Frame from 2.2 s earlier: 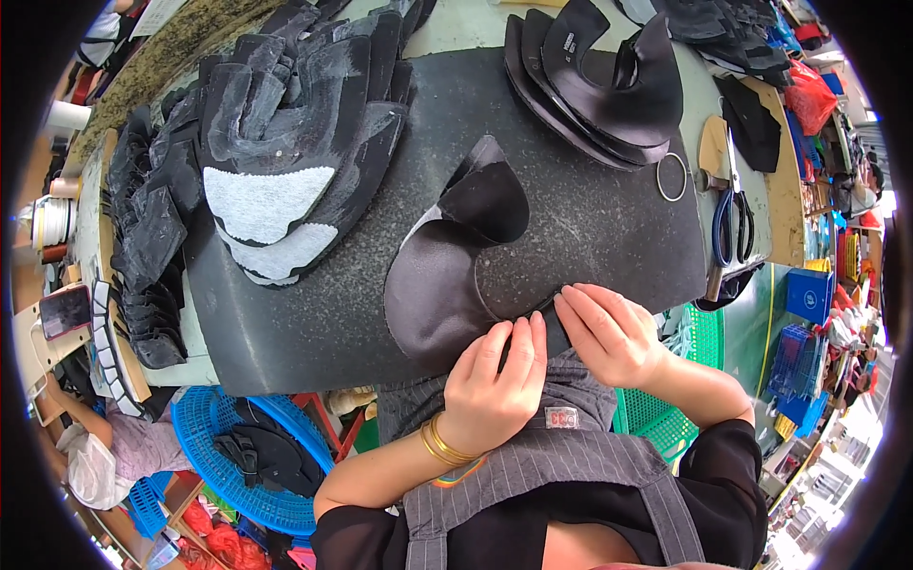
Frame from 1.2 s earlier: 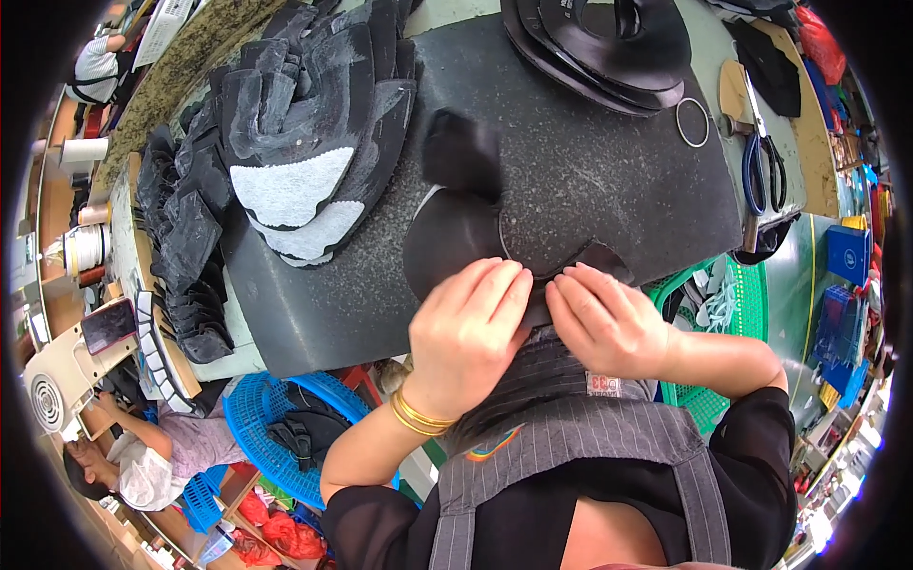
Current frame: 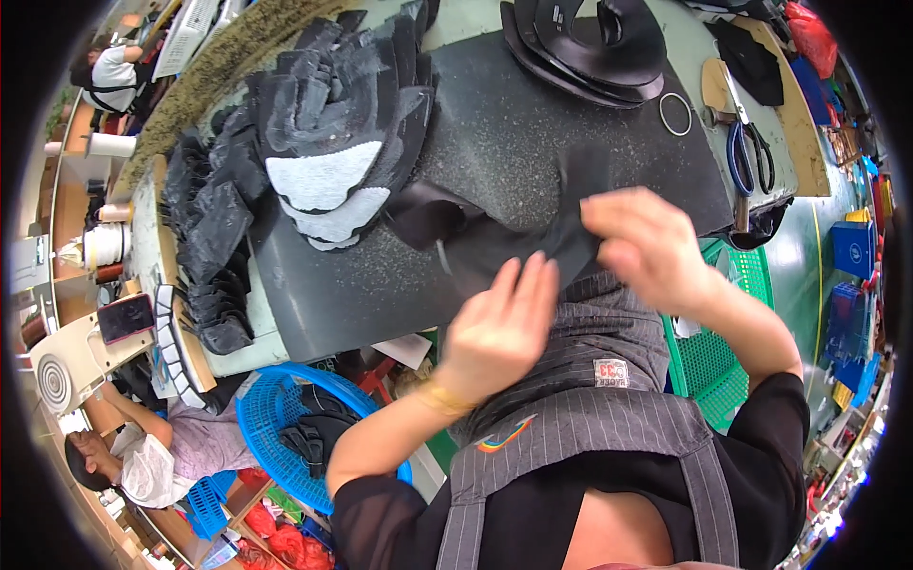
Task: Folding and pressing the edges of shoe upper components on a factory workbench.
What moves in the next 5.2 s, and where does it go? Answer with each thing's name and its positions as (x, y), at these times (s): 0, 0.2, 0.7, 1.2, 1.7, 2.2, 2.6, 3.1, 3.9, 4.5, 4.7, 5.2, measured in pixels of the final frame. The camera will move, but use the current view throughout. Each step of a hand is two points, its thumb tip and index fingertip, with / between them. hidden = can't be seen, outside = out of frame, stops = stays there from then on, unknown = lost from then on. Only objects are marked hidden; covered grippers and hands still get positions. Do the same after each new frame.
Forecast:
black satin U-shaped shoe upper: (506, 256) (571, 246) (575, 224) (573, 221) (567, 228) (565, 235) (563, 234) (568, 227) (528, 267) (527, 255) (554, 250) (492, 228)
left hand: (539, 303)/(544, 266) (602, 317)/(615, 280) (456, 283)/(459, 238) (445, 285)/(485, 257) (451, 298)/(475, 278) (424, 298)/(451, 275) (422, 291)/(442, 271) (427, 301)/(447, 269) (485, 307)/(500, 269) (487, 296)/(504, 251) (481, 309)/(497, 282) (450, 298)/(445, 264)
right hand: (588, 263)/(587, 220) (614, 177)/(559, 201) (553, 309)/(526, 284) (518, 305)/(517, 260) (531, 311)/(510, 278) (519, 319)/(493, 278) (508, 326)/(477, 278) (499, 325)/(465, 275) (547, 329)/(535, 227) (522, 295)/(515, 184) (583, 268)/(546, 217) (548, 266)/(527, 251)

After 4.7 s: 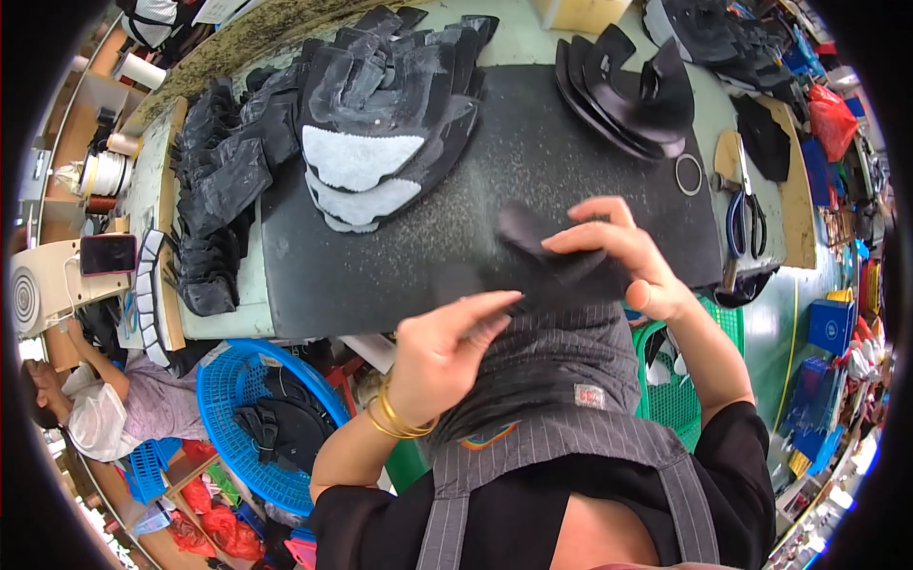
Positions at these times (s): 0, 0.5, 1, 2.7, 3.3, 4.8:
black satin U-shaped shoe upper: (564, 274) (511, 241) (530, 317) (569, 256) (562, 255) (539, 232)
left hand: (485, 319)/(504, 295) (460, 302)/(459, 268) (535, 362)/(525, 277) (507, 287)/(502, 255) (527, 295)/(517, 283) (520, 296)/(506, 283)
right hand: (590, 293)/(560, 242) (560, 286)/(540, 269) (546, 334)/(530, 322) (574, 274)/(551, 241) (574, 258)/(550, 239) (552, 275)/(537, 254)

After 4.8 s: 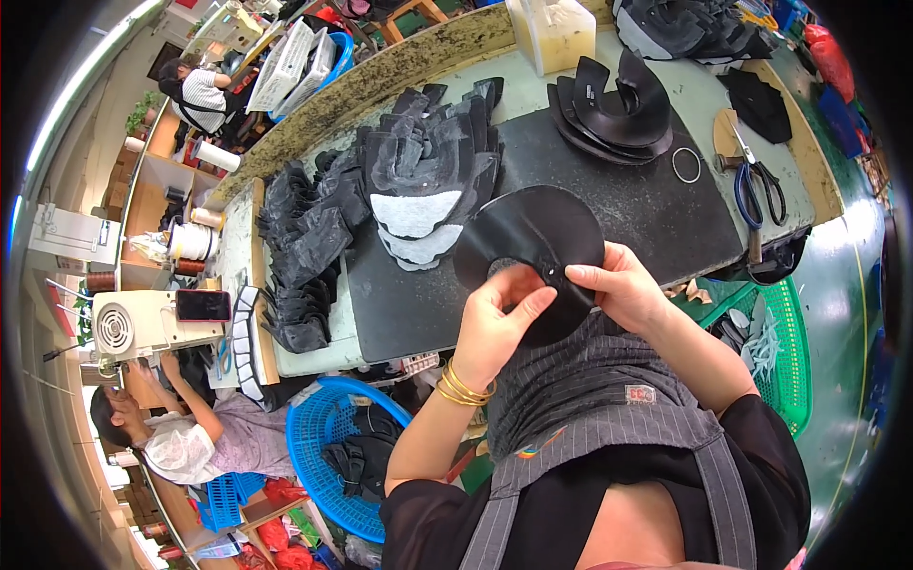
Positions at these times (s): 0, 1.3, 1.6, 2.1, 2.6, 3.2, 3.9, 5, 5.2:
black satin U-shaped shoe upper: (556, 242) (553, 252) (531, 251) (530, 265) (547, 302) (630, 113) stops
black satin U-shaped shoe upper: (417, 178) (417, 178) (417, 178) (417, 178) (417, 178) (417, 178) (274, 273) (584, 281) (567, 278)
black shoe upper with white toe patch: (428, 245) (428, 245) (428, 245) (428, 245) (428, 245) (428, 245) (424, 205) stops
left hand: (548, 293)/(537, 286) (461, 259)/(406, 227) (502, 262)/(506, 236) (493, 279)/(486, 250) (517, 284)/(509, 263) (550, 196)/(547, 183) (232, 288)/(236, 261) (568, 361)/(588, 336) (553, 347)/(565, 323)
right hand: (570, 272)/(557, 260) (569, 266)/(552, 257) (567, 271)/(550, 258) (557, 291)/(549, 278) (582, 309)/(574, 297) (673, 146)/(645, 123) (497, 228)/(487, 203) (588, 252)/(567, 261) (595, 318)/(570, 289)

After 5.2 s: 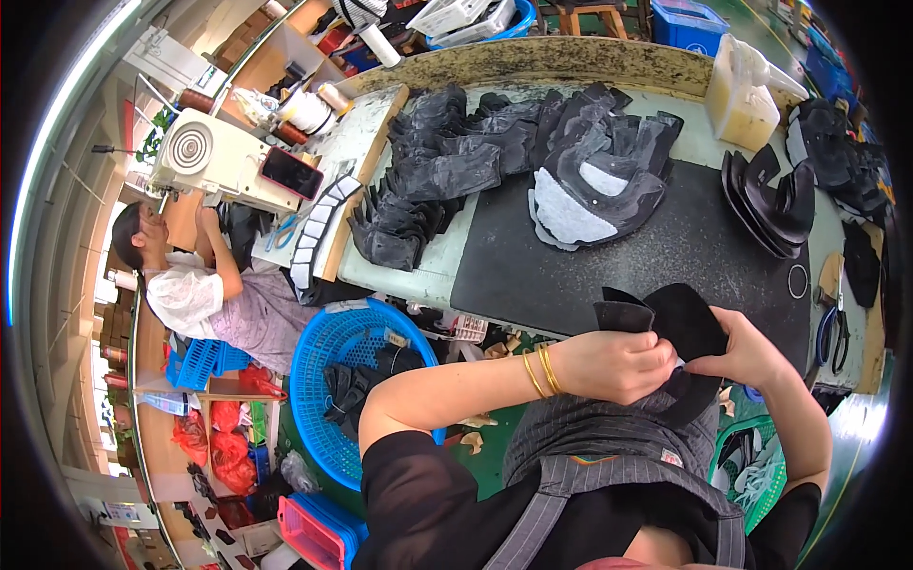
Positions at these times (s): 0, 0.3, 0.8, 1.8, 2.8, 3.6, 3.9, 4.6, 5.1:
black satin U-shaped shoe upper: (685, 325) (668, 338) (668, 346) (662, 350) (659, 315) (647, 313) stops
left hand: (640, 380)/(663, 363) (649, 339)/(652, 254) (635, 324)/(657, 309) (622, 338)/(648, 325) (626, 350)/(659, 318) (681, 375)/(690, 346) (679, 372)/(702, 342) (691, 364)/(704, 340) (699, 363)/(709, 337)
right hand: (688, 371)/(678, 336) (690, 359)/(686, 339) (699, 348)/(684, 323) (686, 366)/(683, 339) (708, 353)/(713, 333) (738, 344)/(729, 319) (735, 351)/(723, 321) (729, 359)/(726, 330) (727, 356)/(726, 327)

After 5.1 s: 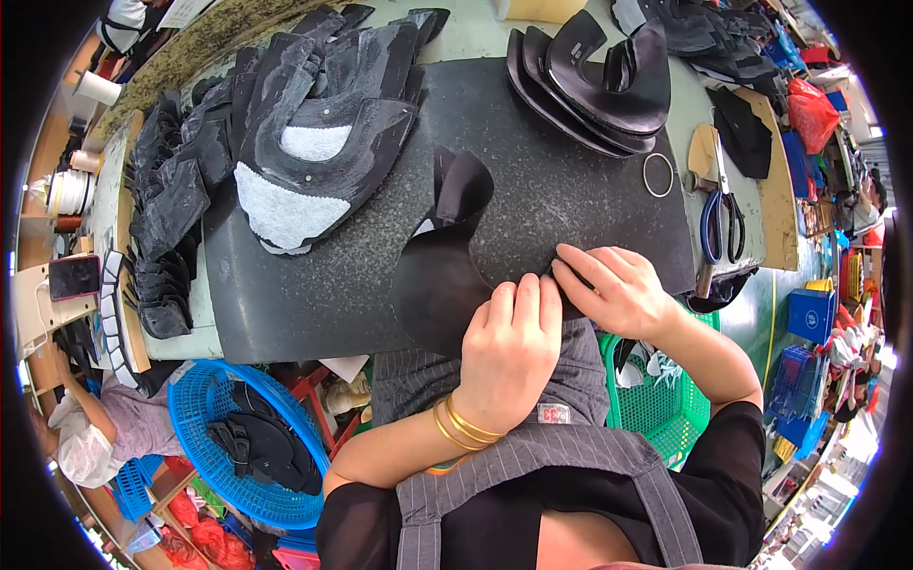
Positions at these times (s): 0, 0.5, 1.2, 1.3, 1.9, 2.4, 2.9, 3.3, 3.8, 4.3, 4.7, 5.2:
black satin U-shaped shoe upper: (439, 294) (442, 293) (439, 298) (440, 298) (457, 296) (567, 298) (531, 271) (530, 273) (526, 276) (528, 274) (530, 277) (525, 290)
left hand: (537, 320)/(541, 284) (534, 312)/(541, 279) (530, 319)/(539, 284) (532, 321)/(540, 285) (457, 359)/(481, 327) (515, 312)/(550, 255) (408, 309)/(441, 251) (402, 324)/(433, 304) (391, 321)/(410, 310) (384, 317)/(399, 306) (386, 319)/(403, 305) (452, 358)/(455, 320)
right hand: (576, 298)/(561, 268) (585, 295)/(569, 266) (583, 291)/(564, 265) (582, 291)/(565, 265) (550, 369)/(542, 302) (580, 254)/(533, 245) (499, 354)/(473, 321) (493, 354)/(469, 317) (466, 357)/(444, 316) (457, 354)/(436, 309) (448, 360)/(425, 305) (477, 349)/(452, 321)

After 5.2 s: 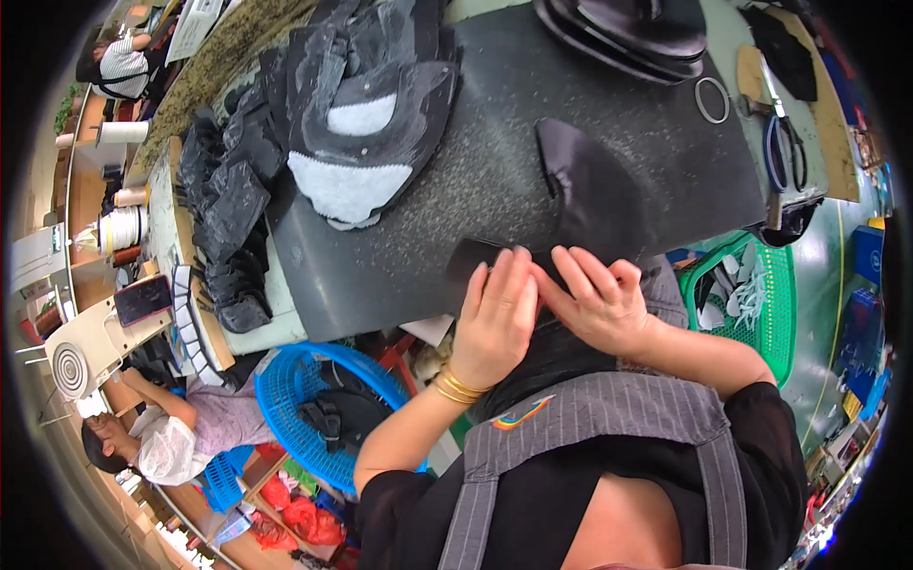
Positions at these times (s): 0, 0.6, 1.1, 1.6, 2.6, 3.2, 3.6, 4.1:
black satin U-shaped shoe upper: (599, 228) (562, 240) (563, 236) (542, 228) (673, 10) (660, 24) stops
black shoe upper with white toe patch: (357, 150) (357, 150) (357, 150) (357, 150) (357, 150) (352, 143) (322, 204) (584, 220)
left hand: (534, 305)/(533, 265) (517, 285)/(533, 242) (520, 281)/(542, 228) (532, 275)/(529, 231) (383, 164)/(372, 149) (355, 165)/(339, 149) (321, 215)/(293, 206) (532, 294)/(559, 238)
right hand: (558, 294)/(530, 267) (564, 267)/(562, 177) (558, 266)/(531, 157) (569, 185)/(568, 191) (640, 59)/(635, 16) (380, 78)/(390, 99) (428, 297)/(395, 245) (594, 207)/(589, 230)

